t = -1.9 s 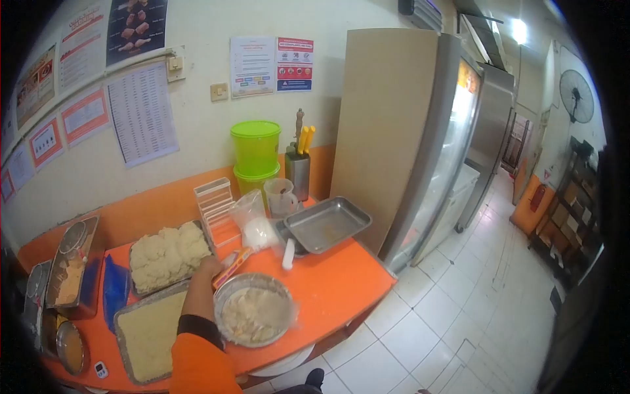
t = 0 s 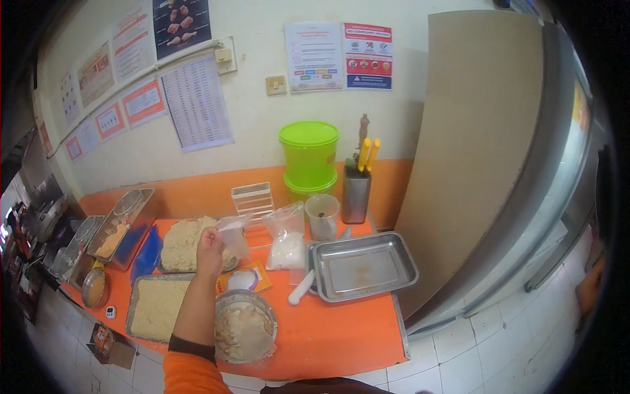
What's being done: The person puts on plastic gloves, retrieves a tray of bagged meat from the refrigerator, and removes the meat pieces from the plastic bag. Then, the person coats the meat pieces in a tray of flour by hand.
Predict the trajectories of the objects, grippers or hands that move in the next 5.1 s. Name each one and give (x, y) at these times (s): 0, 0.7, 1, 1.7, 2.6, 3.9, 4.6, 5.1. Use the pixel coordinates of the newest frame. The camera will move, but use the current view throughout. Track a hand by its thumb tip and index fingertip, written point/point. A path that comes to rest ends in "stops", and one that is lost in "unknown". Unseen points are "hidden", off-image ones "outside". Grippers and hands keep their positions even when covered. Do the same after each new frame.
glass refrigerator door: (551, 187) (551, 187) (551, 187) (551, 187) (551, 187) (562, 206) hidden hidden
left hand: (222, 236)/(222, 235) (364, 318)/(360, 316) (374, 324)/(369, 322) (393, 366)/(388, 368) (374, 327)/(393, 321) (411, 319)/(408, 323) (549, 214)/(547, 202) (537, 175)/(535, 174)
right hand: (421, 386)/(420, 386) (390, 351)/(380, 342) (394, 352)/(390, 354) (383, 370)/(384, 370) (372, 377)/(377, 375) (486, 272)/(494, 262) unknown

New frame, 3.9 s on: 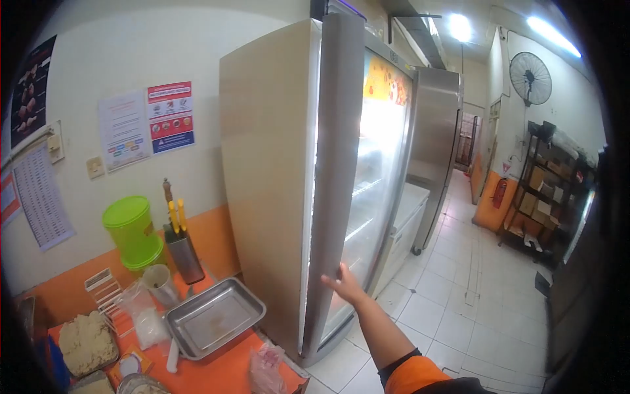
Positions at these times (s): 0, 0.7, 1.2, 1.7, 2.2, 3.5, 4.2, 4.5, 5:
glass refrigerator door: (362, 192) (476, 177) (476, 175) (420, 260) stops
steel tray for yellow marinated meat: hidden (374, 172) (370, 170) (403, 184) (405, 222) (270, 390) (262, 390) stops
clear bag of yellow marinated meat: hidden (368, 165) (366, 162) (399, 171) (412, 210) (250, 388) stops
left hand: (261, 351)/(265, 354) (377, 196)/(372, 187) (353, 169)/(351, 168) (387, 197)/(380, 197) (396, 269)/(390, 264) outside (298, 389)/(290, 386) (314, 386)/(305, 382) (311, 385)/(300, 379)
right hand: (324, 279)/(333, 265) (472, 292)/(463, 280) (486, 269)/(479, 268) (430, 201)/(415, 206) (434, 245)/(423, 237) (201, 365)/(195, 361) (271, 371)/(257, 386) (278, 352)/(258, 380) (268, 357)/(247, 382)

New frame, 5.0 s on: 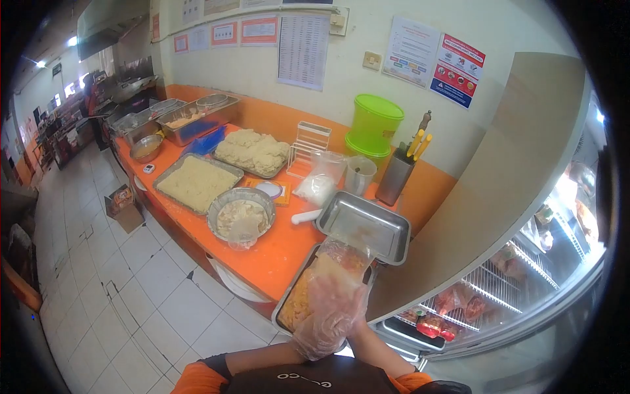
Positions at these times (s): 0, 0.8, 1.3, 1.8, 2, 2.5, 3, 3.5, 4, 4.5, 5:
clear bag of yellow marinated meat: (325, 276) (321, 294) (314, 302) (321, 293) (319, 292) (324, 292) (324, 292) (324, 292) (321, 296) (315, 299) (320, 298)
handful of marinated meat pieces: hidden hidden hidden hidden (333, 255) (374, 234) (377, 229) (373, 234) (369, 239) stops
left hand: (345, 334)/(350, 321) (297, 332)/(282, 310) (297, 331)/(282, 309) (295, 331)/(281, 308) (296, 332)/(281, 308) (283, 330)/(265, 307) (250, 330)/(235, 316) (261, 335)/(247, 319) (287, 339)/(286, 321) stops
right hand: (363, 284)/(325, 279) (335, 271)/(333, 266) (316, 276)/(317, 275) (328, 269)/(325, 267) (336, 260)/(332, 262) (367, 223)/(368, 217) (375, 231)/(376, 221) (362, 241)/(363, 238) (332, 269)/(333, 266) (313, 270)/(315, 266) (335, 266)/(334, 263)

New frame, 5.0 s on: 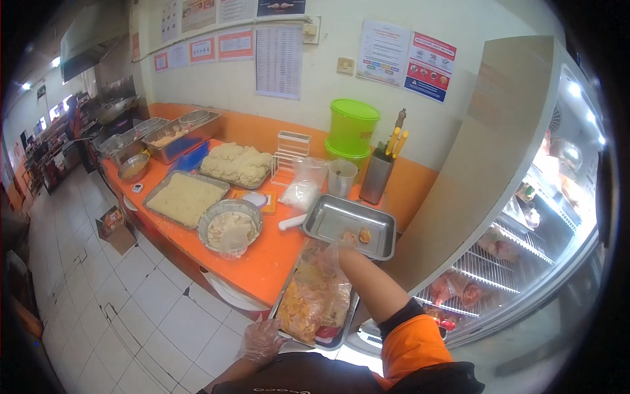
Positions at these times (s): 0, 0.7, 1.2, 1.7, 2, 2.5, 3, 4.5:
handful of marinated meat pieces: hidden hidden (340, 255) (359, 240) (366, 241) stops
handful of marinated meat pieces: hidden hidden hidden hidden hidden hidden (344, 240) (379, 244)
right hand: (325, 266)/(324, 264) (324, 272)/(320, 271) (337, 256)/(335, 255) (345, 246)/(353, 243) (316, 281)/(317, 275) (313, 287)/(310, 278) (344, 250)/(342, 242) (323, 271)/(312, 269)

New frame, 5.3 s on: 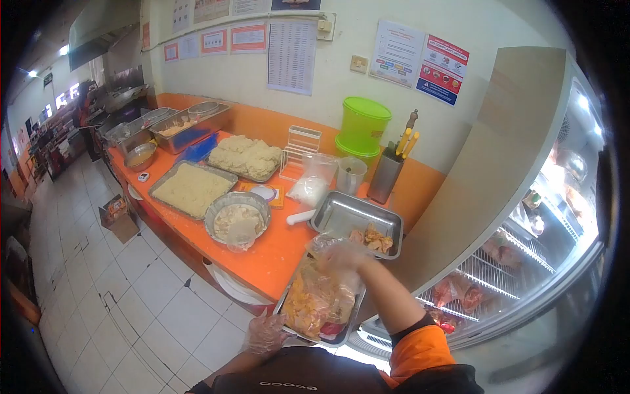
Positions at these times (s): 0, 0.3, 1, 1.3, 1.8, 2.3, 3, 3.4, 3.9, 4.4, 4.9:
steel tray for yellow marinated meat: (320, 297) (319, 298) (319, 297) (321, 296) (321, 296) (321, 297) (321, 296) (321, 298) (323, 296) (322, 295) (358, 320)
clear bag of yellow marinated meat: (319, 295) (317, 295) (319, 294) (320, 293) (320, 293) (320, 293) (320, 293) (320, 293) (320, 293) (328, 288) (376, 317)
left hand: (289, 337)/(285, 318) (289, 337)/(286, 318) (288, 337)/(285, 319) (288, 338)/(285, 318) (288, 337)/(285, 317) (290, 338)/(285, 319) (287, 337)/(286, 317) (290, 337)/(286, 317) (288, 327)/(281, 311) (285, 318)/(291, 302) (312, 336)/(332, 324)
right hand: (328, 267)/(333, 263) (312, 275)/(317, 273) (323, 272)/(324, 272) (364, 231)/(367, 232) (379, 232)/(390, 230) (318, 294)/(319, 289) (319, 285)/(319, 282) (323, 285)/(325, 283) (333, 292)/(325, 289) (350, 318)/(345, 323) (382, 359)/(378, 355)

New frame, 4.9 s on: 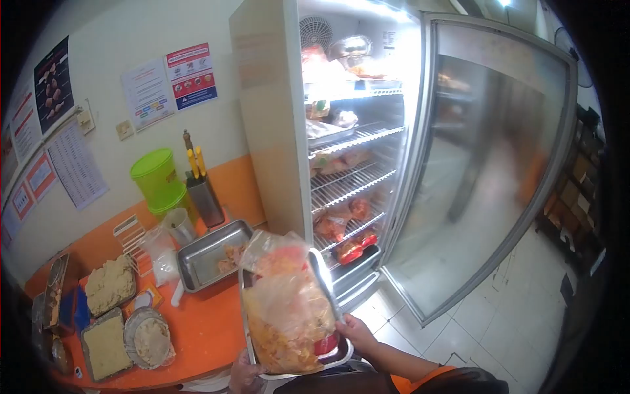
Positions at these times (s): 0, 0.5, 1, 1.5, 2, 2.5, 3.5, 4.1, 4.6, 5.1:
steel tray for yellow marinated meat: (293, 315) (389, 216) (383, 142) (368, 120) stops
clear bag of yellow marinated meat: (287, 307) (394, 201) (378, 129) (365, 113) stops
steel tray for raw chicken: (325, 87) (325, 87) (325, 87) (320, 87) (332, 81) (401, 103) (284, 330) (250, 328) (243, 319) (244, 321)
red-printed Sagala bag of chicken: (319, 67) (319, 67) (319, 67) (315, 64) (328, 56) (389, 62) (260, 317) (233, 327) (224, 320) (225, 318)
left hand: (266, 365)/(267, 344) (374, 240)/(379, 220) (380, 135)/(378, 133) (373, 138)/(375, 141) (348, 129)/(360, 137) (359, 72)/(371, 72) (274, 357)/(278, 337) (267, 355)/(269, 355) (204, 350)/(211, 362) (203, 344)/(204, 347)
right hand: (335, 322)/(331, 322) (447, 213)/(436, 215) (426, 116)/(416, 124) (341, 83)/(340, 77) (357, 73)/(356, 71) (438, 99)/(441, 92) (332, 315)/(339, 312) (290, 285)/(291, 278) (261, 349)/(244, 341) (254, 343)/(239, 341)

